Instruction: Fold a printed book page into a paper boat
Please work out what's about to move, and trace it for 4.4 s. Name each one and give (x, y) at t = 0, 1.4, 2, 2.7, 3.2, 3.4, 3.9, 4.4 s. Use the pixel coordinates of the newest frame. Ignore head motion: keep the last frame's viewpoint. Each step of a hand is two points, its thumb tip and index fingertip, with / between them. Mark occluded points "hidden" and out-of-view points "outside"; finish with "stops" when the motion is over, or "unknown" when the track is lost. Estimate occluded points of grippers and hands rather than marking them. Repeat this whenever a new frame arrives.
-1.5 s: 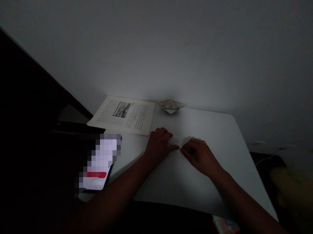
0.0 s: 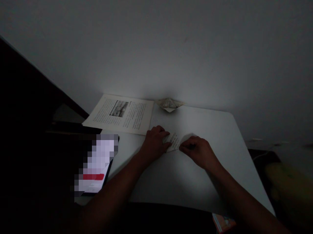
folded printed paper boat: (173, 143) (176, 143) (176, 144) (176, 147) (176, 145) (175, 144) (179, 141) (189, 137)
left hand: (170, 144)/(170, 134) (172, 145)/(172, 136) (171, 144)/(174, 135) (172, 139)/(170, 137) (169, 141)/(170, 140) (169, 141)/(170, 140) (176, 135)/(175, 132) (189, 129)/(188, 134)
right hand: (181, 147)/(181, 149) (179, 136)/(179, 137) (179, 136)/(176, 135) (180, 146)/(181, 148) (175, 137)/(174, 138) (172, 134)/(172, 134) (181, 142)/(181, 141) (193, 131)/(190, 128)

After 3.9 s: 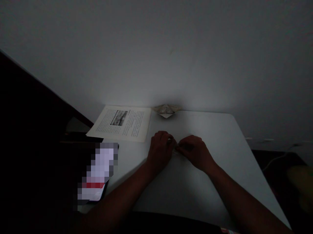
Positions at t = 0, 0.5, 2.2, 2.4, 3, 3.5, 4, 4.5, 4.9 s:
folded printed paper boat: (176, 146) (185, 143) (206, 130) (190, 136) (198, 136) (207, 144) (206, 149) (193, 145) (185, 139)
left hand: (172, 141)/(171, 138) (184, 135)/(184, 140) (184, 141)/(183, 142) (185, 141)/(181, 131) (183, 142)/(181, 143) (196, 163)/(196, 163) (205, 183)/(197, 167) (190, 147)/(185, 153) (183, 138)/(178, 145)
right hand: (178, 148)/(179, 146) (188, 136)/(186, 133) (217, 126)/(212, 126) (200, 130)/(199, 130) (215, 126)/(214, 128) (220, 126)/(218, 129) (220, 126)/(216, 129) (200, 132)/(196, 129) (188, 140)/(187, 144)

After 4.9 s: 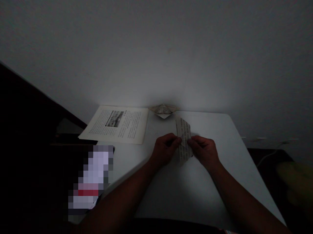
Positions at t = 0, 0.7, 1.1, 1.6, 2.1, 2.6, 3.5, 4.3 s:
folded printed paper boat: (184, 141) (182, 132) (181, 129) (182, 141) (184, 144) (181, 142) (181, 142) (181, 148)
left hand: (182, 140)/(177, 147) (179, 136)/(178, 142) (177, 139)/(173, 130) (180, 144)/(181, 141) (182, 146)/(183, 143) (178, 142)/(179, 141) (174, 140)/(171, 140) (173, 147)/(173, 144)
right hand: (188, 141)/(186, 146) (188, 140)/(187, 139) (190, 139)/(190, 134) (187, 145)/(185, 142) (186, 147)/(185, 145) (187, 144)/(186, 143) (189, 144)/(190, 142) (189, 146)/(188, 145)

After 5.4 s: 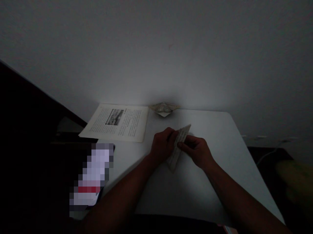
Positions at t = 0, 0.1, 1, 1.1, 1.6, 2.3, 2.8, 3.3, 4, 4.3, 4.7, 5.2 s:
folded printed paper boat: (178, 146) (178, 147) (177, 143) (177, 143) (177, 144) (180, 143) (180, 139) (181, 141) (185, 140) (186, 141) (183, 143) (182, 144)
left hand: (177, 133)/(177, 139) (175, 132)/(175, 138) (171, 128)/(172, 136) (172, 128)/(172, 136) (171, 129)/(172, 136) (170, 128)/(172, 132) (177, 142)/(179, 129) (177, 139)/(179, 131) (173, 130)/(179, 126) (170, 129)/(179, 124) stops
right hand: (177, 146)/(175, 140) (178, 146)/(175, 139) (175, 148)/(183, 157) (177, 148)/(184, 156) (179, 146)/(183, 157) (184, 139)/(183, 142) (181, 140)/(182, 140) (184, 138)/(185, 142) (183, 142)/(185, 143) (183, 142)/(184, 139) (184, 148)/(183, 138) (181, 148)/(180, 140)

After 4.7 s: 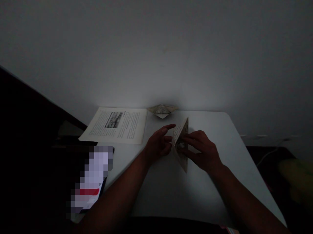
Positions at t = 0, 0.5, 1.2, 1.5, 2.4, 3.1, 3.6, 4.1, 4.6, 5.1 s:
folded printed paper boat: (181, 144) (180, 145) (175, 134) (169, 129) (194, 110) (186, 110) stops
left hand: (167, 129)/(175, 124) (167, 131)/(177, 125) (172, 136)/(169, 122) (165, 130)/(162, 120) (172, 135)/(168, 123) (171, 135)/(171, 127) (173, 136)/(174, 132) (146, 132)/(139, 130) (143, 132)/(138, 132) (139, 129)/(137, 134)
right hand: (183, 149)/(181, 139) (179, 149)/(178, 141) (187, 144)/(187, 136) (182, 148)/(182, 142) (208, 125)/(208, 122) (205, 114)/(203, 112) (202, 119)/(213, 112) (200, 122)/(205, 115) (200, 123)/(200, 122) (200, 123)/(200, 123)

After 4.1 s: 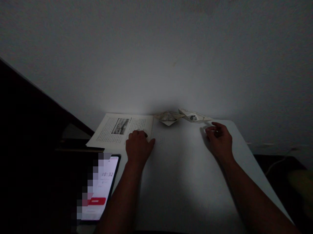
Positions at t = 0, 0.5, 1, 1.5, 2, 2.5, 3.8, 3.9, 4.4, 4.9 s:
printed book page with a picture: (122, 131) (122, 131) (122, 131) (122, 131) (122, 131) (120, 130) (188, 145) (187, 147) (186, 149) (186, 153)
left hand: (152, 139)/(146, 137) (150, 139)/(144, 139) (146, 136)/(143, 141) (145, 136)/(143, 137) (148, 137)/(145, 138) (141, 129)/(140, 129) (180, 138)/(175, 134) (179, 137)/(176, 139) (175, 138)/(175, 141) (174, 136)/(175, 140)
right hand: (207, 130)/(211, 124) (206, 131)/(206, 130) (207, 132)/(206, 131) (207, 132)/(205, 131) (207, 132)/(205, 131) (206, 132)/(206, 131) (195, 140)/(196, 131) (193, 141)/(195, 131) (202, 136)/(198, 130) (199, 138)/(198, 132)

